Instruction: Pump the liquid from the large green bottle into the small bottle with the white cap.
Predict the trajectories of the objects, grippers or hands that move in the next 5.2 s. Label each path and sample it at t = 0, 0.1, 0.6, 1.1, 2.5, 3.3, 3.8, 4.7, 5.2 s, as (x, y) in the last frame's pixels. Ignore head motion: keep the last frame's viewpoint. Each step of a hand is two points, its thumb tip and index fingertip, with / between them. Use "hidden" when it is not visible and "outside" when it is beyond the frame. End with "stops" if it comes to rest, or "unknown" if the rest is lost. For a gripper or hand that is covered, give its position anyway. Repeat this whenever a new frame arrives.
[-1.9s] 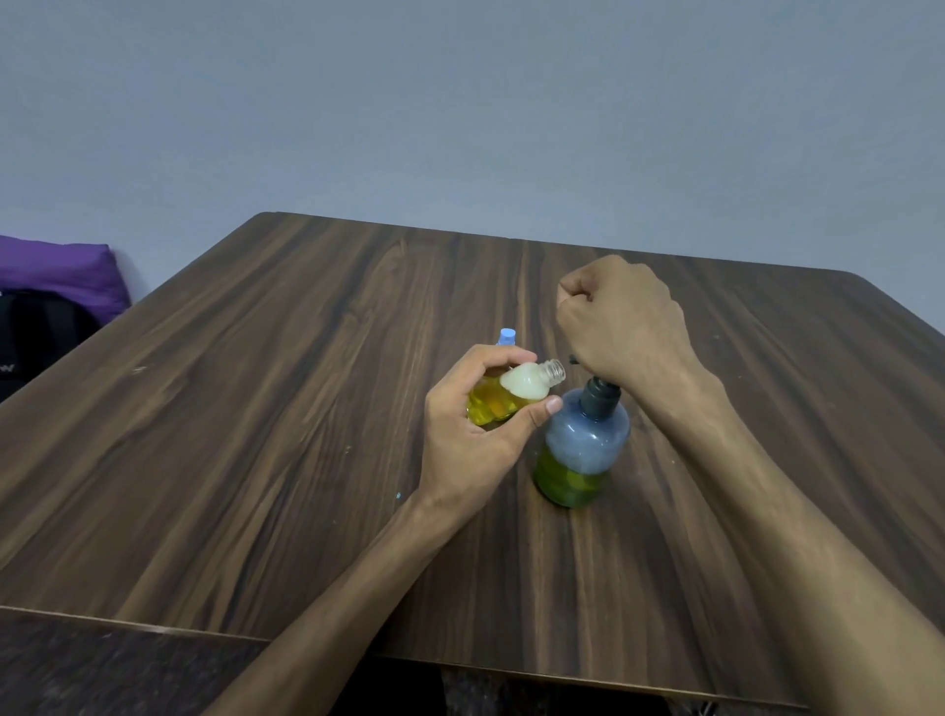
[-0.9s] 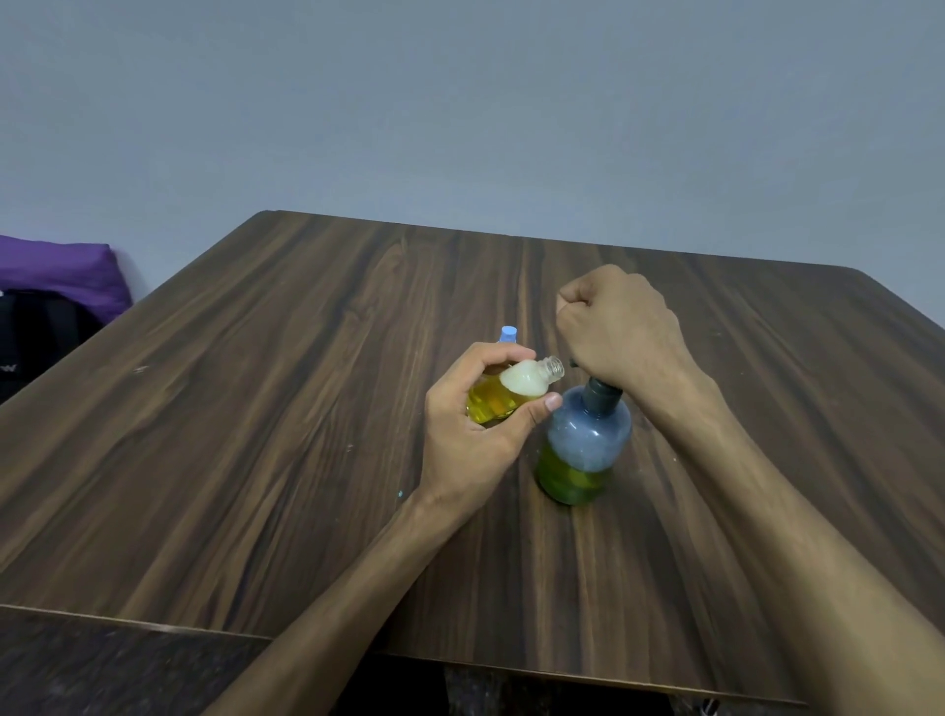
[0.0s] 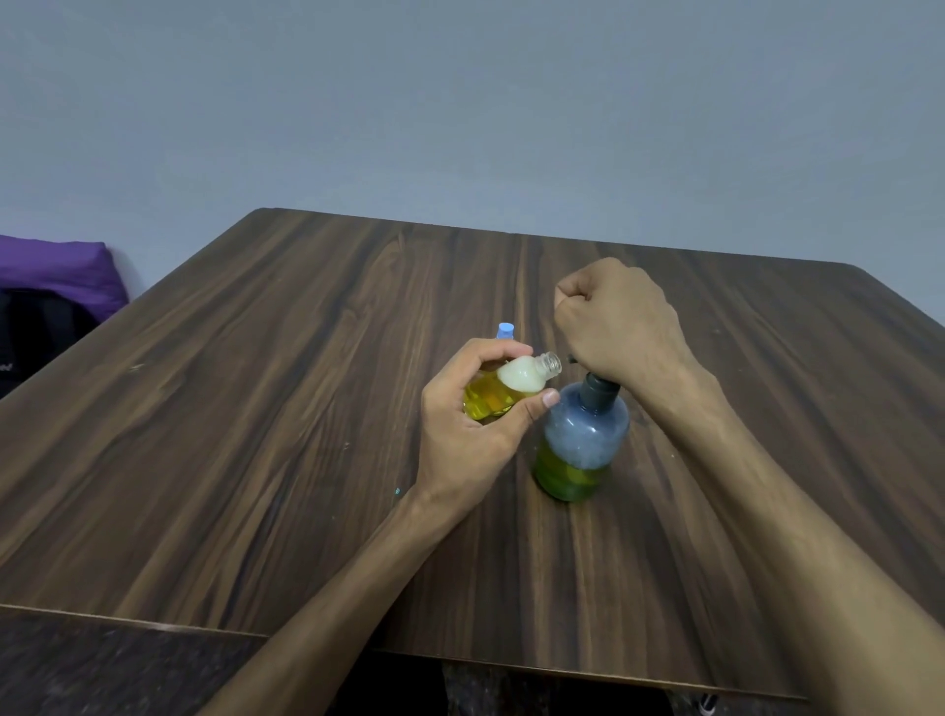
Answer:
left hand: (543, 393)/(521, 358) (545, 393)/(522, 358) (547, 393)/(525, 359) (550, 394)/(528, 358) (551, 396)/(528, 360) (560, 394)/(534, 357) stops

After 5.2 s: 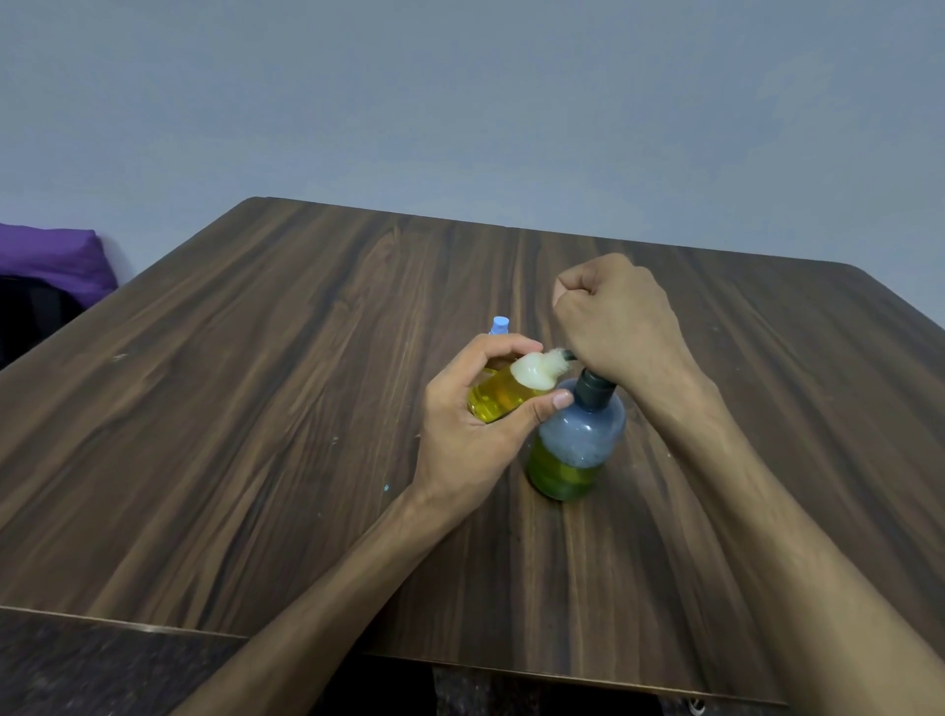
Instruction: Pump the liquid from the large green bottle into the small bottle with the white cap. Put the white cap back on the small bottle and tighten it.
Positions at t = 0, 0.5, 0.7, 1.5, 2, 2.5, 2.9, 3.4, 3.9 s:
small clear bottle of yellow liquid (white-cap bottle): (514, 384) (518, 380) (526, 378) (532, 384) (514, 378) (472, 357) (447, 349) (459, 354) (450, 350)
white spray cap: hidden hidden hidden hidden (460, 420) (460, 420) (460, 420) (460, 420) (447, 460)
large green pump bottle: (576, 438) (577, 438) (576, 438) (578, 436) (578, 436) (586, 415) (588, 399) stops
left hand: (561, 392)/(535, 350) (559, 385)/(535, 344) (559, 388)/(539, 343) (553, 387)/(535, 349) (533, 376)/(519, 347) (493, 358)/(481, 334) (462, 339)/(451, 320) (479, 343)/(463, 324) (466, 339)/(456, 322)
right hand: (580, 299)/(577, 331) (575, 302)/(545, 324) (575, 306)/(551, 328) (592, 285)/(557, 301) (613, 344)/(613, 329) (546, 436)/(591, 376) (585, 411)/(611, 386) (461, 425)/(457, 392) (456, 459)/(455, 432)

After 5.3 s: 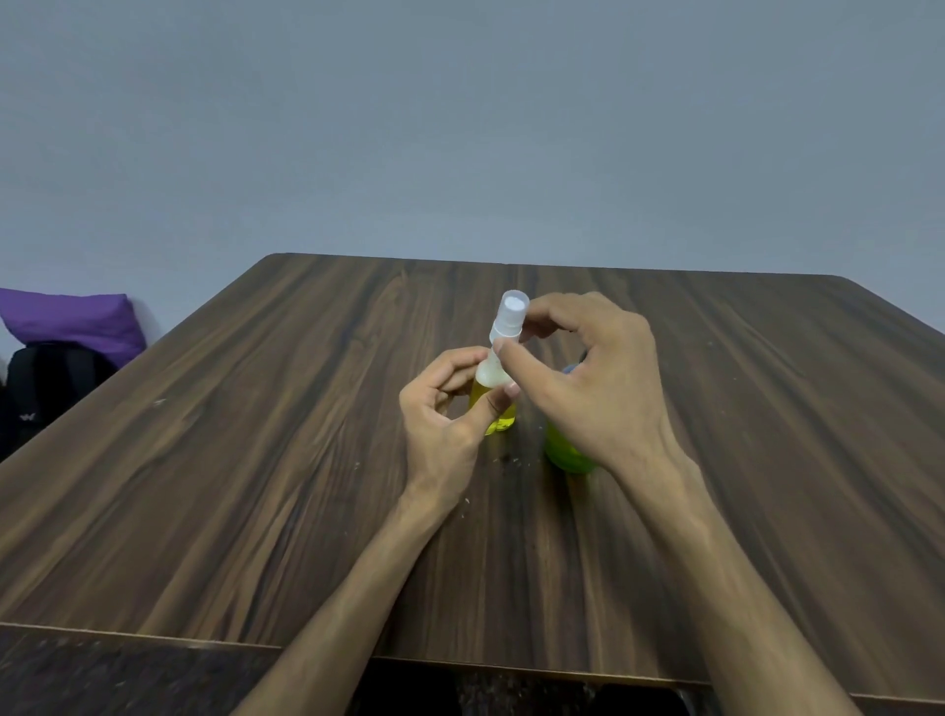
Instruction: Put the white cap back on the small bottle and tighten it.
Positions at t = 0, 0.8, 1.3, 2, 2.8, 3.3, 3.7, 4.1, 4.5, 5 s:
white spray cap: (509, 317) (489, 326) (493, 338) (489, 332) (497, 342) (505, 340) (506, 342) (508, 340) (510, 339) (502, 346)
right hand: (510, 336)/(509, 325) (487, 340)/(505, 316) (501, 348)/(502, 340) (480, 344)/(500, 304) (483, 349)/(499, 349) (474, 343)/(517, 348) (486, 354)/(509, 359) (489, 352)/(506, 325) (489, 337)/(526, 355) (512, 369)/(481, 339)

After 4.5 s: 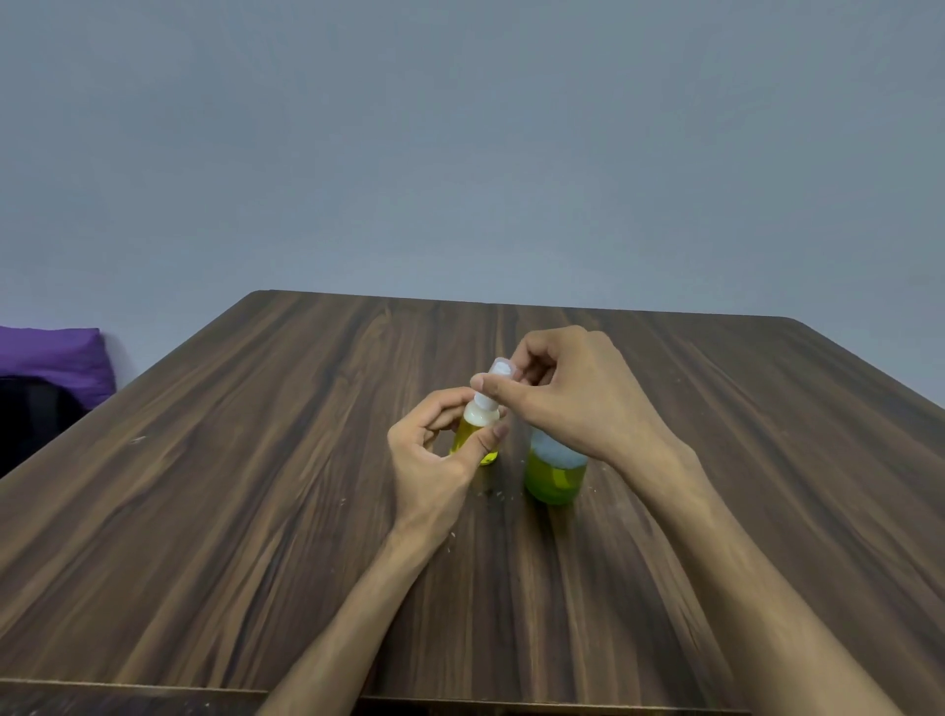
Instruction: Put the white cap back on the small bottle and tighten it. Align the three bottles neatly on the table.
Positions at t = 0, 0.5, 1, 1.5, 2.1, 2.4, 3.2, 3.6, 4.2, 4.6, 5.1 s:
small clear bottle of yellow liquid (white-cap bottle): (474, 428) (473, 428) (474, 427) (472, 424) (472, 423) (472, 423) (477, 423) (473, 428) (479, 438) (458, 431) (437, 429)
white spray cap: (496, 378) (492, 383) (495, 375) (492, 369) (492, 372) (493, 377) (499, 376) (494, 395) (475, 397) (465, 397) (440, 397)
left hand: (500, 415)/(480, 392) (502, 417)/(480, 391) (497, 421)/(477, 397) (499, 417)/(476, 395) (499, 417)/(474, 395) (499, 417)/(476, 393) (505, 422)/(480, 394) (507, 424)/(486, 400) (509, 428)/(496, 412) (484, 415)/(477, 406) (460, 413)/(458, 405)
right hand: (476, 375)/(510, 392) (497, 405)/(469, 377) (461, 390)/(531, 376) (442, 379)/(519, 376) (462, 378)/(519, 378) (477, 390)/(505, 389) (465, 380)/(509, 382) (486, 409)/(528, 402) (479, 398)/(523, 410) (505, 353)/(498, 381) (584, 381)/(600, 414)

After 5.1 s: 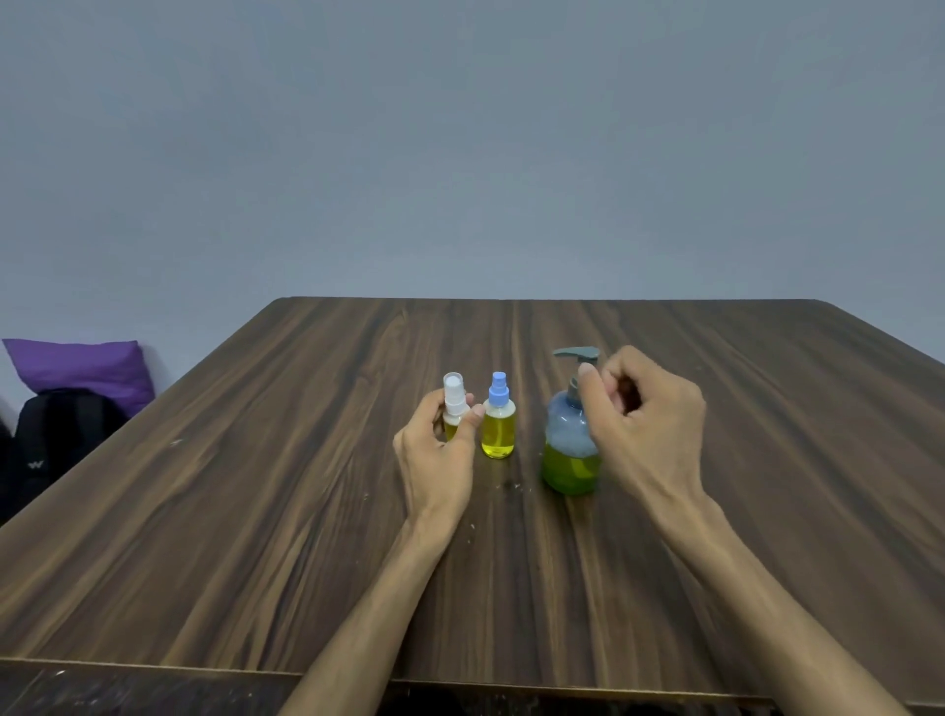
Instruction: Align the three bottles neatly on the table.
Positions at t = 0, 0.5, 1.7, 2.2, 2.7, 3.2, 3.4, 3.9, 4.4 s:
large green pump bottle: (571, 434) (572, 427) (548, 414) stops
left hand: (475, 408)/(473, 400) (472, 403)/(472, 393) (479, 443)/(486, 405) (477, 449)/(489, 412) (481, 449)/(476, 407) (478, 452)/(477, 410) (475, 448)/(464, 393) (505, 423)/(486, 366) (504, 435)/(488, 370)
right hand: (595, 372)/(611, 403) (541, 450)/(577, 398) (522, 446)/(547, 389) (521, 446)/(546, 387) (526, 450)/(554, 387) (530, 449)/(552, 386) (527, 440)/(556, 379) (530, 399)/(552, 318) (527, 406)/(543, 329)

